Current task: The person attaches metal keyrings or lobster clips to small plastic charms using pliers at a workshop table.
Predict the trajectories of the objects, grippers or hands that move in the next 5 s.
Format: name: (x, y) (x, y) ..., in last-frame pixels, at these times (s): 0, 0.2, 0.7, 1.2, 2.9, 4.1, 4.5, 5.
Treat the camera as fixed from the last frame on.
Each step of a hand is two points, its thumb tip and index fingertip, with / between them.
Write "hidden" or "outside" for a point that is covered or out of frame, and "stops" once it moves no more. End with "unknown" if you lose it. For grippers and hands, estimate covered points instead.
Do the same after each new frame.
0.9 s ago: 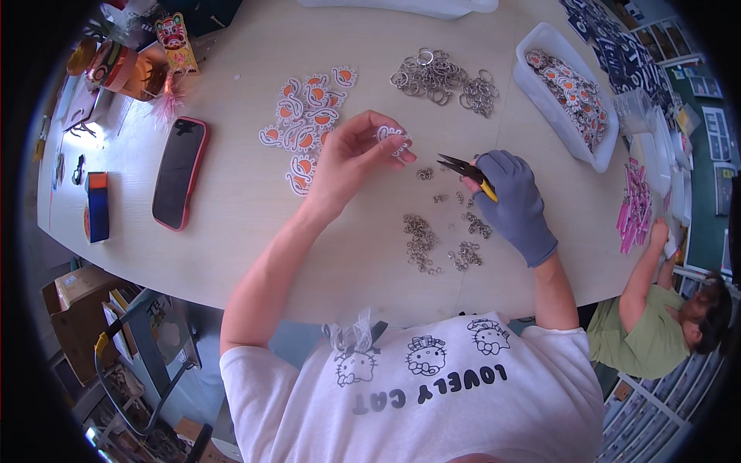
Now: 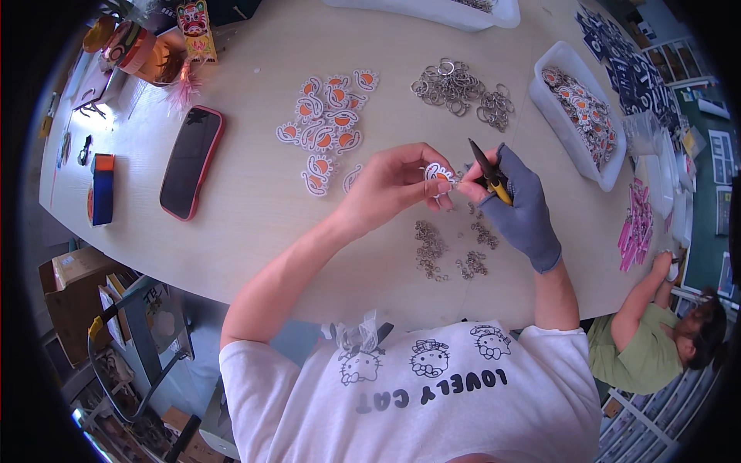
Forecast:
yellow-handled pliers: (491, 174) (492, 174) (499, 174) (490, 174) (461, 172) (617, 138) (494, 181) (495, 168)
white and orange plastic charm: (353, 177) (353, 177) (353, 177) (353, 177) hidden hidden hidden (420, 161)
small metal jump ring: (459, 181) (457, 183) (458, 184) (454, 185) (419, 152) hidden hidden hidden
left hand: (446, 183)/(448, 177) (447, 185)/(449, 178) (451, 190)/(453, 179) (443, 192)/(444, 184) (420, 171)/(417, 159) (359, 198)/(360, 163) (346, 190)/(365, 165) (433, 164)/(427, 148)
right hand: (464, 187)/(474, 174) (465, 189)/(477, 175) (466, 188)/(481, 178) (466, 178)/(476, 173) (457, 182)/(465, 156) (610, 138)/(619, 136) (487, 188)/(499, 178) (474, 179)/(475, 176)

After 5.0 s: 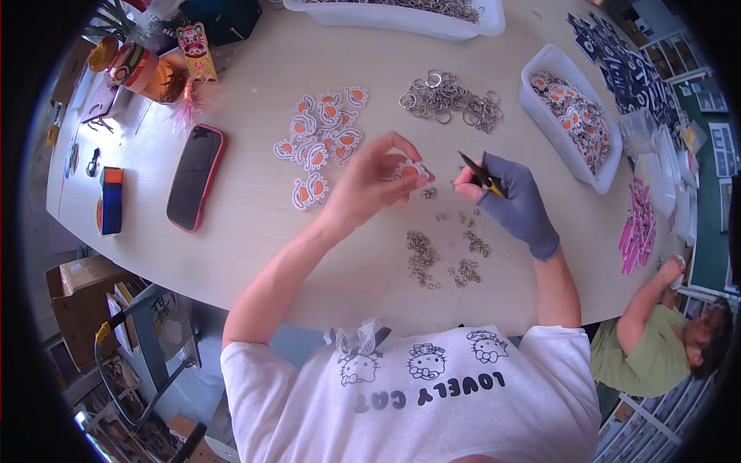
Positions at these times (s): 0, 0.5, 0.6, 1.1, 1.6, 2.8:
yellow-handled pliers: (483, 176) (481, 168) (481, 168) (469, 135) (446, 124) (455, 140)
white and orange plastic charm: (409, 172) (435, 192) (434, 191) (416, 182) hidden hidden
small metal jump ring: (453, 183) (450, 183) (449, 184) (435, 176) (430, 177) (425, 171)
left hand: (422, 175)/(416, 159) (442, 193)/(439, 184) (442, 195)/(437, 187) (429, 185)/(430, 176) (421, 183)/(426, 176) (417, 180)/(420, 173)
right hand: (462, 189)/(464, 185) (456, 183)/(455, 176) (456, 182)/(456, 176) (453, 140)/(464, 134) (447, 131)/(454, 112) (450, 152)/(441, 156)

